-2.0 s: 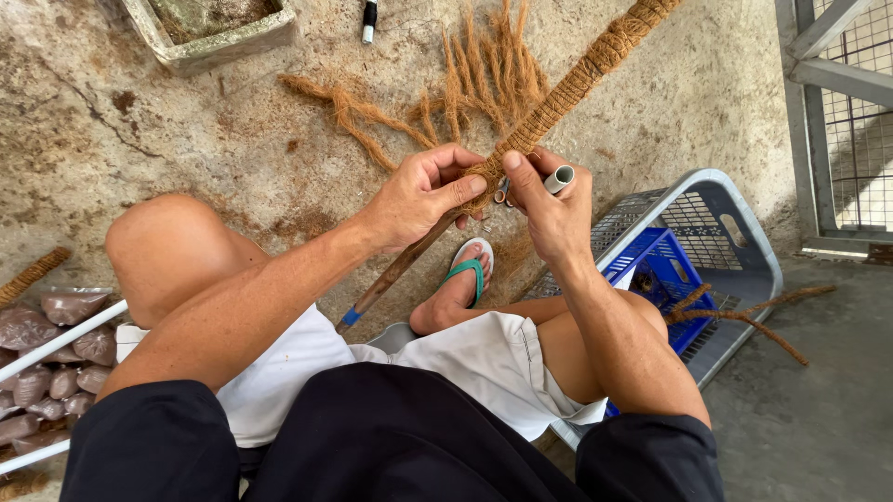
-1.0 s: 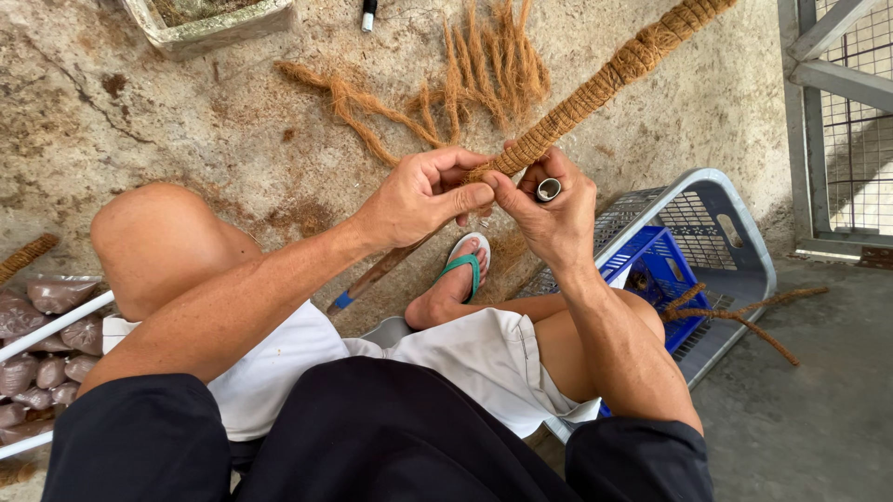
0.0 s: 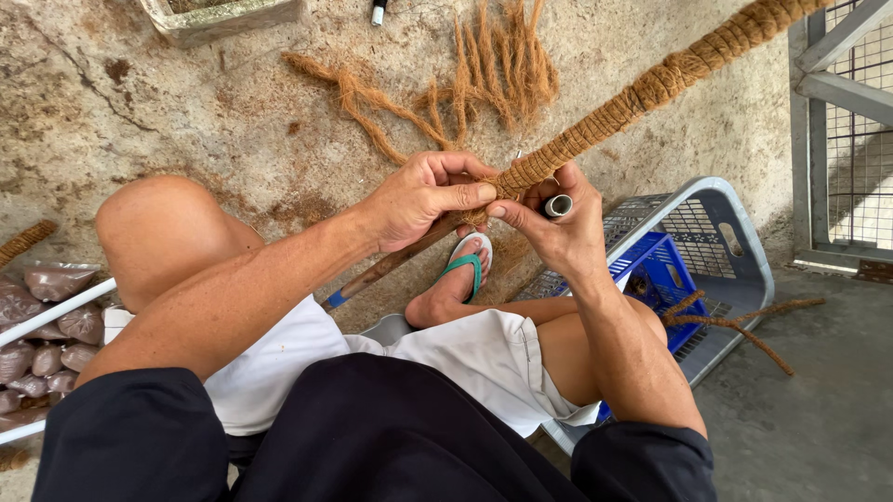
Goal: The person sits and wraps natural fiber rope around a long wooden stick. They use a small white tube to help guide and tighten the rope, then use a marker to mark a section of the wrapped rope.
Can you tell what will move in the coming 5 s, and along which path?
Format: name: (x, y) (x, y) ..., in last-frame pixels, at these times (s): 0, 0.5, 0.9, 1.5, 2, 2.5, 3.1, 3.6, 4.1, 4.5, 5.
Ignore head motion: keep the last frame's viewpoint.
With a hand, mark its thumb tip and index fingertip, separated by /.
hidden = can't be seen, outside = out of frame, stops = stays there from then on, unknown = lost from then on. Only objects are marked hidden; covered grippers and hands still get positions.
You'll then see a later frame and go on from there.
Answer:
long wooden stick wrapped in coir fiber: (561, 149) (580, 195) (583, 204) (583, 199) (605, 171) (602, 155) (601, 153) (610, 154) (607, 149) (601, 97) (653, 86)
small white tube wound with black thread: (557, 208) (575, 223) (570, 238) (580, 231) (606, 194) (597, 181) (593, 179) (598, 180) (587, 178) (573, 115) (623, 98)
loose strand of brown coir fiber: (357, 116) (357, 116) (357, 116) (357, 116) (357, 116) (357, 116) (331, 138) (309, 64) (321, 47) (341, 85) (306, 81)
thin twisted strand of brown coir fiber: (405, 113) (405, 113) (405, 113) (405, 113) (405, 113) (405, 113) (384, 103) (364, 106) (350, 93) (364, 123) (370, 82)
left hand: (486, 190)/(500, 186) (499, 219)/(516, 216) (497, 223)/(506, 218) (503, 212)/(516, 215) (391, 140)/(386, 143) (336, 110)/(320, 115) (322, 115)/(315, 119) (297, 86)/(310, 70) (313, 42)/(323, 26) (331, 91)/(339, 76) (292, 108)/(302, 87)
right hand: (493, 207)/(518, 165) (506, 238)/(520, 187) (512, 241)/(526, 213) (523, 231)/(530, 210) (551, 186)/(561, 173) (544, 170)/(555, 153) (543, 166)/(551, 155) (543, 166)/(552, 155) (536, 161)/(543, 149) (532, 95)/(531, 93) (594, 67)/(594, 67)

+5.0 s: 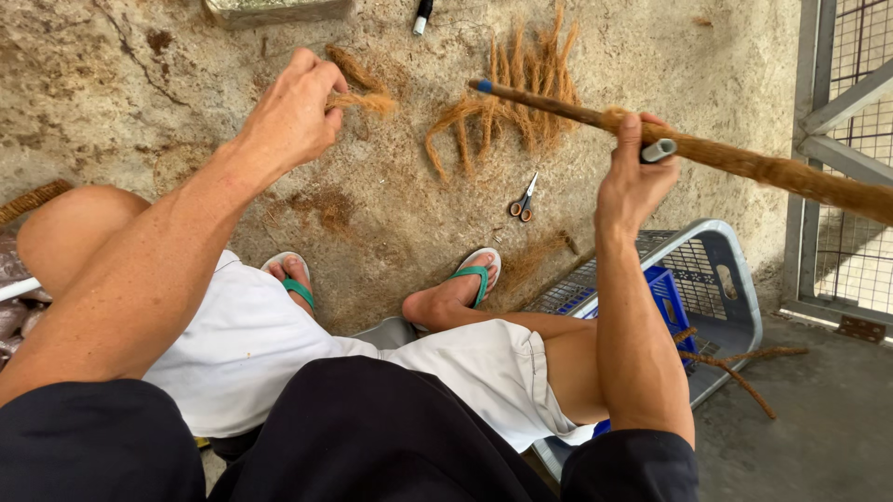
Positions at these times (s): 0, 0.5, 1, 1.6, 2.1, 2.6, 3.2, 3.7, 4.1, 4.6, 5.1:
long wooden stick wrapped in coir fiber: (684, 145) (704, 165) (629, 167) (589, 188) (596, 201) (585, 218) (582, 212) (584, 194) (593, 182) (634, 173) (625, 173)
small white tube wound with black thread: (653, 152) (684, 183) (609, 192) (578, 216) (596, 230) (589, 247) (582, 244) (583, 227) (591, 211) (634, 199) (625, 198)
loose strand of brown coir fiber: (360, 102) (362, 145) (410, 162) (446, 206) (427, 204) (433, 234) (439, 238) (456, 224) (470, 211) (441, 139) (477, 176)
left hand: (330, 120)/(342, 100) (367, 106)/(391, 115) (417, 144)/(429, 159) (449, 184)/(459, 184) (447, 171)/(445, 178) (465, 201)/(470, 213) (480, 212)/(492, 215) (482, 198)/(499, 202) (470, 195)/(493, 170) (401, 99)/(391, 92) (443, 156)/(436, 130)
right hand: (629, 119)/(628, 119) (654, 138)/(658, 136) (556, 167)/(564, 155) (518, 207)/(532, 185) (533, 222)/(546, 198) (524, 248)/(534, 219) (520, 245)/(530, 215) (518, 227)/(530, 202) (530, 204)/(540, 183) (578, 179)/(586, 165) (568, 181)/(577, 167)

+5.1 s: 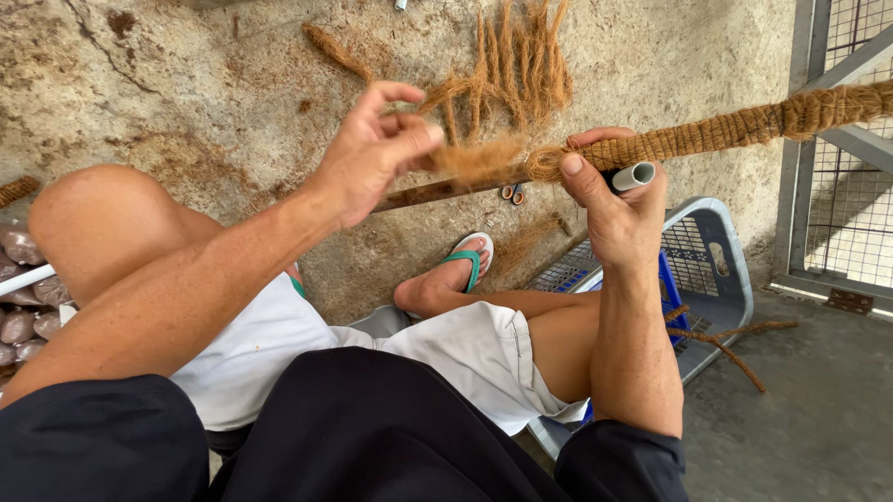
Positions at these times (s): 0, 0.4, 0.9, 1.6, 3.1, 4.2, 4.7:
long wooden stick wrapped in coir fiber: (628, 151) (613, 165) (602, 169) (601, 134) (585, 129) (577, 123) (560, 107)
small white tube wound with black thread: (628, 177) (625, 194) (615, 198) (605, 156) (573, 147) (557, 153) (570, 164)
loose strand of brown coir fiber: (470, 159) (487, 202) (502, 197) (504, 171) (501, 143) (499, 141) (490, 140)
left hand: (433, 135)/(425, 106) (463, 217)/(501, 168) (482, 229)/(501, 177) (477, 191)/(486, 175) (489, 174)/(492, 160) (482, 168)/(486, 155) (469, 162)/(463, 140)
right hand: (567, 160)/(577, 144) (560, 183)/(571, 162) (549, 185)/(561, 166) (556, 134)/(554, 129) (533, 126)/(528, 128) (517, 130)/(508, 132) (530, 148)/(540, 165)

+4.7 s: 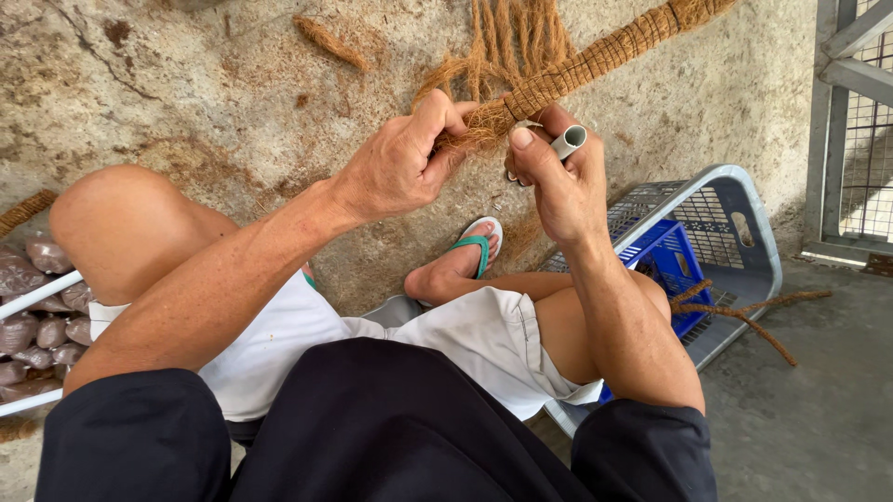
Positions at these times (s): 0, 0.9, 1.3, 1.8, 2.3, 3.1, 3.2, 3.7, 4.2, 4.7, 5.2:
long wooden stick wrapped in coir fiber: (551, 86) (549, 97) (541, 91) (543, 95) (546, 96) (532, 81) (532, 82) (543, 87) (540, 92) (534, 99) (529, 85)
small white tube wound with black thread: (565, 145) (549, 151) (561, 155) (553, 158) (549, 156) (501, 168) (509, 167) (532, 173) (532, 183) stops
left hand: (461, 149)/(453, 127) (474, 163)/(456, 150) (466, 147)/(461, 121) (466, 155)/(470, 138) (471, 153)/(483, 104) (469, 131)/(490, 112) (474, 128)/(497, 108) (471, 134)/(498, 114) (469, 147)/(493, 115) (471, 154)/(494, 118) (468, 137)/(490, 111)
right hand: (522, 130)/(534, 148) (479, 141)/(504, 117) (513, 135)/(508, 124) (501, 133)/(504, 124) (493, 130)/(503, 130) (440, 182)/(498, 104) (451, 171)/(497, 105) (463, 163)/(498, 110) (464, 169)/(501, 116) (467, 169)/(509, 129) (466, 186)/(516, 112)

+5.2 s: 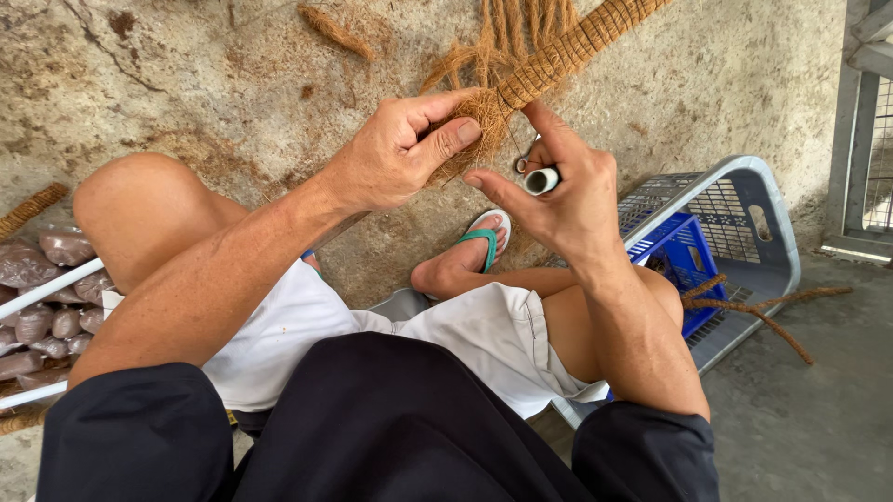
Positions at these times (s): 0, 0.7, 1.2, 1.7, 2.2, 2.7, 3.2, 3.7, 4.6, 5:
long wooden stick wrapped in coir fiber: (537, 75) (541, 89) (541, 93) (539, 92) (541, 92) (544, 95) (540, 77) (421, 0) (496, 18) outside
small white tube wound with black thread: (543, 180) (530, 178) (536, 184) (537, 179) (536, 183) (532, 180) (560, 183) (590, 274) (618, 310) (700, 349)
loose strand of brown coir fiber: (484, 119) (487, 129) (484, 133) (480, 130) (486, 128) (488, 129) (475, 125) (411, 56) (471, 51) (468, 24)
left hand: (474, 131)/(497, 103) (473, 140)/(491, 115) (475, 147)/(478, 140) (469, 145)/(481, 95) (470, 148)/(469, 133) (471, 160)/(462, 141) (470, 143)/(455, 128) (408, 40)/(397, 23) (482, 79)/(459, 75) (476, 58)/(460, 58)
right hand: (473, 180)/(525, 103) (477, 165)/(513, 128) (469, 182)/(517, 140) (480, 157)/(517, 143) (477, 157)/(516, 141) (477, 156)/(516, 149) (505, 155)/(530, 143) (544, 242)/(546, 222) (542, 260)/(547, 241) (638, 290)/(648, 249)

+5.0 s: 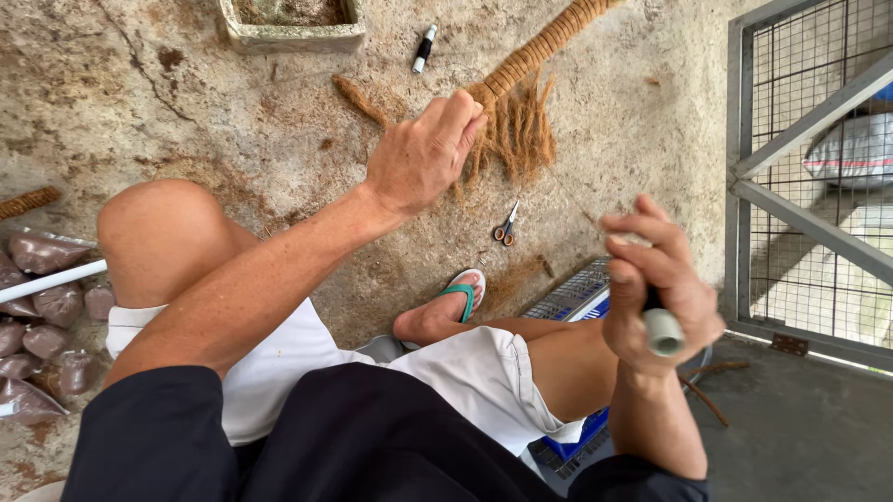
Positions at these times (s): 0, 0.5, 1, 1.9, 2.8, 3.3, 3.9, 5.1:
long wooden stick wrapped in coir fiber: (498, 84) (507, 144) (477, 230) (452, 246) (444, 244) (441, 243) (456, 228) (467, 206)
small white tube wound with black thread: (656, 315) (521, 350) (604, 204) (565, 113) (504, 125) (486, 153) (496, 142) (459, 140)
loose strand of brown coir fiber: (479, 99) (470, 145) hidden hidden hidden hidden hidden hidden
left hand: (482, 123)/(469, 122) (466, 161)/(467, 155) (443, 239)/(456, 238) (424, 257)/(435, 253) (424, 260)/(445, 260) (424, 257)/(443, 255) (434, 243)/(439, 237) (426, 216)/(431, 216)
right hand: (613, 273)/(616, 249) (520, 330)/(548, 333) (568, 165)/(615, 191) (568, 96)/(546, 96) (514, 147)/(507, 96) (504, 175)/(490, 118) (513, 158)/(498, 129) (479, 157)/(477, 136)

